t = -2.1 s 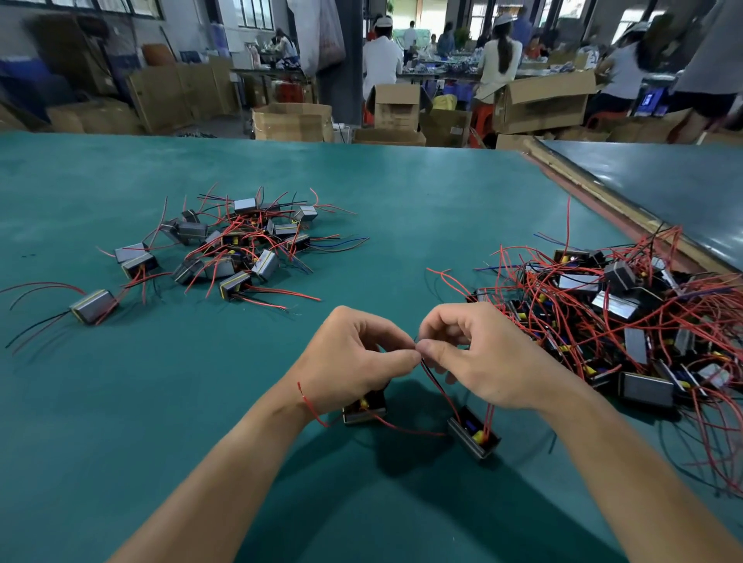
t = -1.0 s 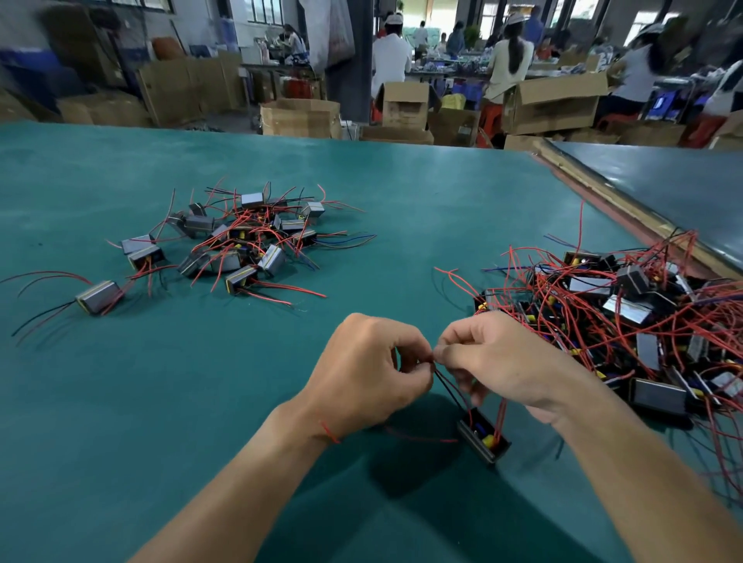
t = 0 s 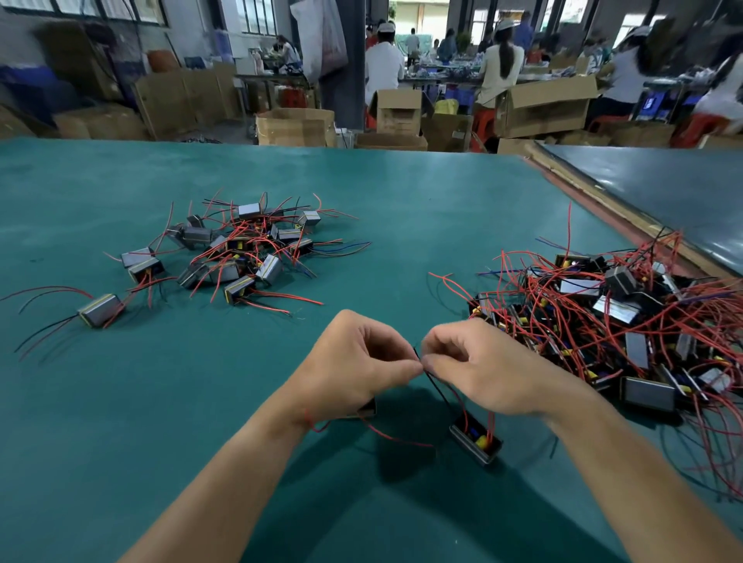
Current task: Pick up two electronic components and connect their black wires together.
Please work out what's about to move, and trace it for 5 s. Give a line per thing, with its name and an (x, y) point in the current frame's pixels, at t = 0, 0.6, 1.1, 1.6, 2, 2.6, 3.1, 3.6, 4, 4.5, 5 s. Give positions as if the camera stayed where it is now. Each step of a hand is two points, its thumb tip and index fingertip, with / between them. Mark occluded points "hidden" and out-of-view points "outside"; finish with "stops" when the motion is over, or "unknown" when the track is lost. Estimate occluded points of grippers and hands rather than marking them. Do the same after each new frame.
small black and silver component with wires: (362, 410) (358, 418) (358, 413) (361, 411) (364, 409) (358, 407) (359, 406) (360, 406) (355, 416) (353, 418) (379, 410)
small black and silver component with wires: (476, 439) (484, 448) (477, 447) (485, 449) (477, 438) (457, 422) (461, 417) (450, 437) (464, 445) (477, 444) (483, 427)
left hand: (420, 368)/(417, 374) (416, 360)/(414, 369) (414, 363)/(412, 368) (416, 358)/(417, 366) (417, 348)/(416, 357) (397, 335)/(397, 344) (393, 322)/(388, 331) (395, 325)/(392, 329) (400, 335)/(394, 338) (403, 339)/(392, 344) (407, 333)/(385, 340)
right hand: (418, 358)/(427, 376) (418, 358)/(421, 366) (415, 349)/(422, 363) (418, 350)/(433, 365) (427, 334)/(424, 347) (402, 365)/(407, 336) (412, 373)/(417, 375) (386, 431)/(389, 372) (383, 432)/(390, 396) (392, 440)/(382, 397) (407, 385)/(416, 394)

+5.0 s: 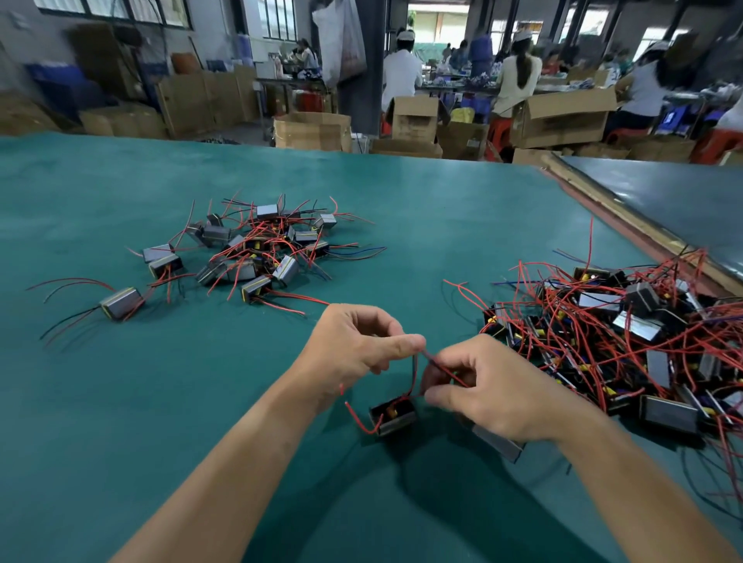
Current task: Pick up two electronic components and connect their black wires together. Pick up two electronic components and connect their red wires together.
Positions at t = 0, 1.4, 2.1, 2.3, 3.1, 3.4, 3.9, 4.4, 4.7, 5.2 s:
small black and silver component with wires: (394, 416) (518, 312) hidden hidden hidden hidden hidden hidden hidden hidden
small black and silver component with wires: (497, 439) (499, 364) (570, 396) (570, 396) hidden hidden hidden hidden hidden hidden
small black and silver component with wires: (257, 288) hidden hidden hidden (394, 424) (390, 411) (366, 409) (369, 406) (366, 415) (381, 364)
small black and silver component with wires: (286, 269) (286, 269) (295, 267) (309, 282) (437, 377) (426, 380) (461, 340) (456, 361) (453, 367) (457, 360)
left hand: (424, 340)/(401, 346) (304, 309)/(280, 273) (305, 294)/(299, 292) (301, 306)/(308, 303) (409, 367)/(432, 358) (412, 353)/(397, 354) (372, 374)/(391, 370) (380, 379)/(396, 373) (388, 383)/(405, 366) (358, 333)/(357, 309)
right hand: (421, 392)/(431, 402) (500, 305)/(528, 258) (424, 366)/(425, 372) (423, 368)/(427, 376) (472, 326)/(474, 312) (426, 349)/(425, 357) (473, 310)/(468, 327) (454, 334)/(459, 349) (444, 341)/(454, 356) (453, 334)/(463, 344)

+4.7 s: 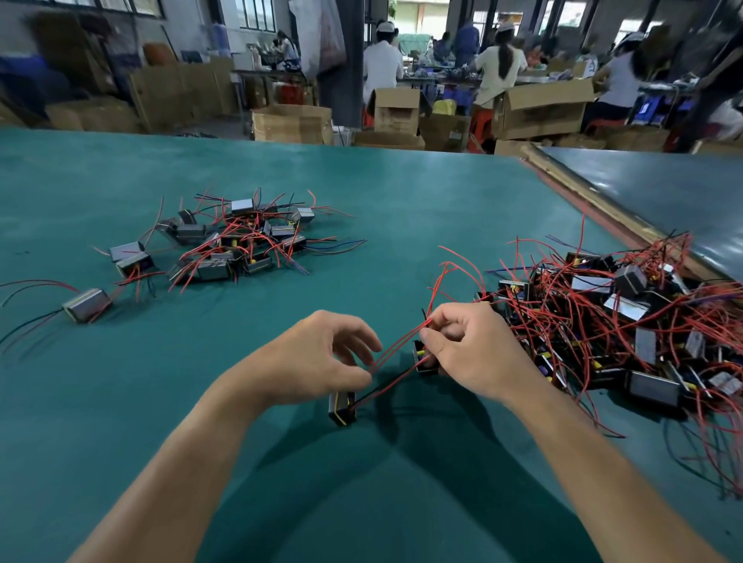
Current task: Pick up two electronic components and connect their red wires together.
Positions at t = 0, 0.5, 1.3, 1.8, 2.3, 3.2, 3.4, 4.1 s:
small black and silver component with wires: (341, 407) (357, 357) (348, 358) (342, 359) (346, 358) (353, 357) (353, 357) (351, 365)
small black and silver component with wires: (426, 356) (431, 349) (421, 358) (411, 365) (413, 367) (419, 370) (419, 369) (412, 372)
left hand: (364, 375)/(381, 357) (334, 326)/(332, 302) (338, 266)/(332, 285) (323, 281)/(307, 301) (364, 287)/(361, 311) (356, 289)/(365, 301) (356, 293)/(367, 303) (359, 322)/(372, 324)
right hand: (420, 331)/(430, 346) (429, 324)/(438, 333) (420, 330)/(427, 342) (421, 331)/(414, 334) (407, 344)/(399, 354) (414, 329)/(408, 342) stops

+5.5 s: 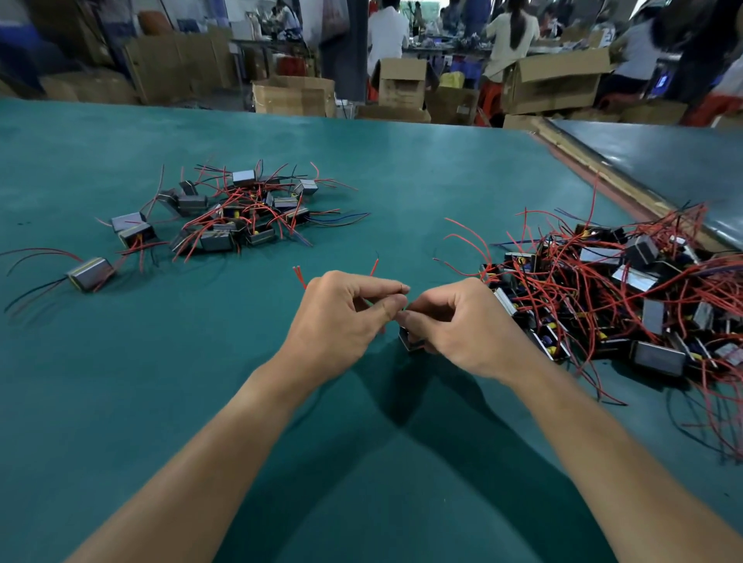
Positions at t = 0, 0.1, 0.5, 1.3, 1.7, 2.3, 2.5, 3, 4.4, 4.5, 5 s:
small black and silver component with wires: (411, 339) (411, 338) (415, 335) (407, 347) (403, 367) (404, 367) (404, 363) (395, 355) (376, 361) stops
left hand: (401, 298)/(407, 294) (403, 295)/(410, 298) (400, 303)/(412, 315) (408, 320)/(404, 345) (412, 337)/(398, 359) (409, 326)/(397, 342) (412, 321)/(406, 330) (400, 314)/(408, 324) (394, 319)/(399, 331) (398, 322)/(401, 335) (398, 313)/(403, 328)
right hand: (396, 313)/(409, 337) (399, 311)/(410, 335) (411, 294)/(404, 306) (420, 303)/(406, 312) (407, 327)/(406, 329) (416, 317)/(427, 331) (412, 304)/(424, 320) (407, 306)/(410, 310) (398, 319)/(404, 323) (400, 316)/(406, 325) (405, 304)/(412, 311)

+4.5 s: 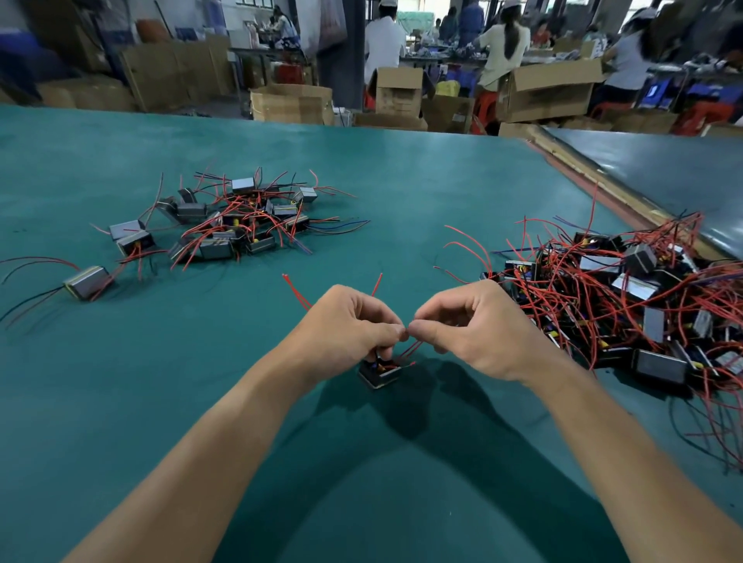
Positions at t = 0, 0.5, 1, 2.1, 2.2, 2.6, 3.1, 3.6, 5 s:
left hand: (400, 331)/(404, 344) (401, 321)/(406, 336) (408, 330)/(410, 336) (404, 323)/(408, 329) (403, 320)/(407, 326) (415, 333)/(415, 340) (394, 317)/(402, 332) (405, 323)/(405, 337) (396, 301)/(386, 316)
right hand: (403, 325)/(409, 334) (407, 312)/(415, 320) (407, 330)/(419, 343) (412, 317)/(420, 334) (409, 316)/(413, 333) (417, 332)/(431, 344) (404, 328)/(406, 326) (410, 315)/(418, 335) (402, 359)/(399, 352)

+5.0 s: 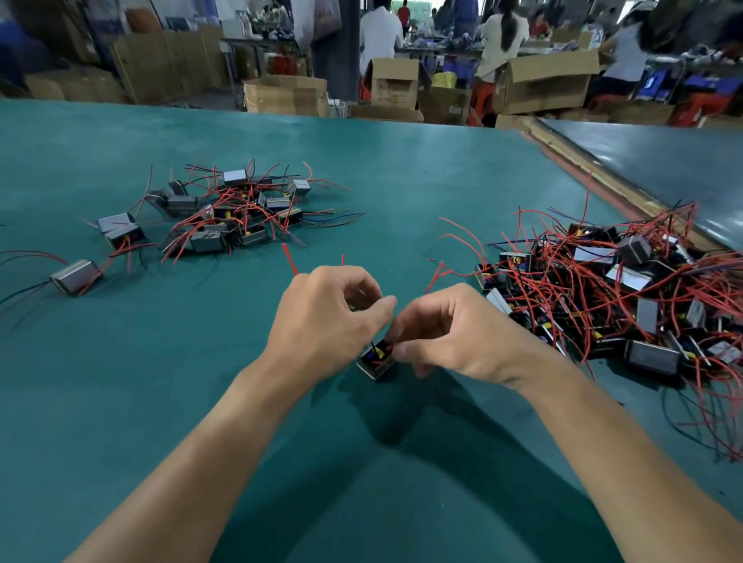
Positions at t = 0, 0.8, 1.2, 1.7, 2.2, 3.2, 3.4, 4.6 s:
small black and silver component with wires: hidden (342, 363) (352, 382) (353, 381) (355, 389) (340, 386) (341, 390) (345, 393)
small black and silver component with wires: (376, 359) (394, 352) (394, 352) (397, 352) (392, 359) (385, 350) (385, 356) (391, 363)
left hand: (389, 294)/(378, 310) (385, 302)/(386, 308) (401, 312)/(398, 315) (390, 309)/(402, 318) (412, 319)/(395, 338) (397, 312)/(397, 329) (402, 319)/(400, 332) (407, 322)/(408, 334)
right hand: (394, 353)/(392, 346) (391, 313)/(390, 309) (401, 306)/(403, 306) (400, 302)/(407, 302) (400, 303)/(406, 305) (407, 311)/(403, 313) (404, 315)/(415, 332) (414, 326)/(416, 338)

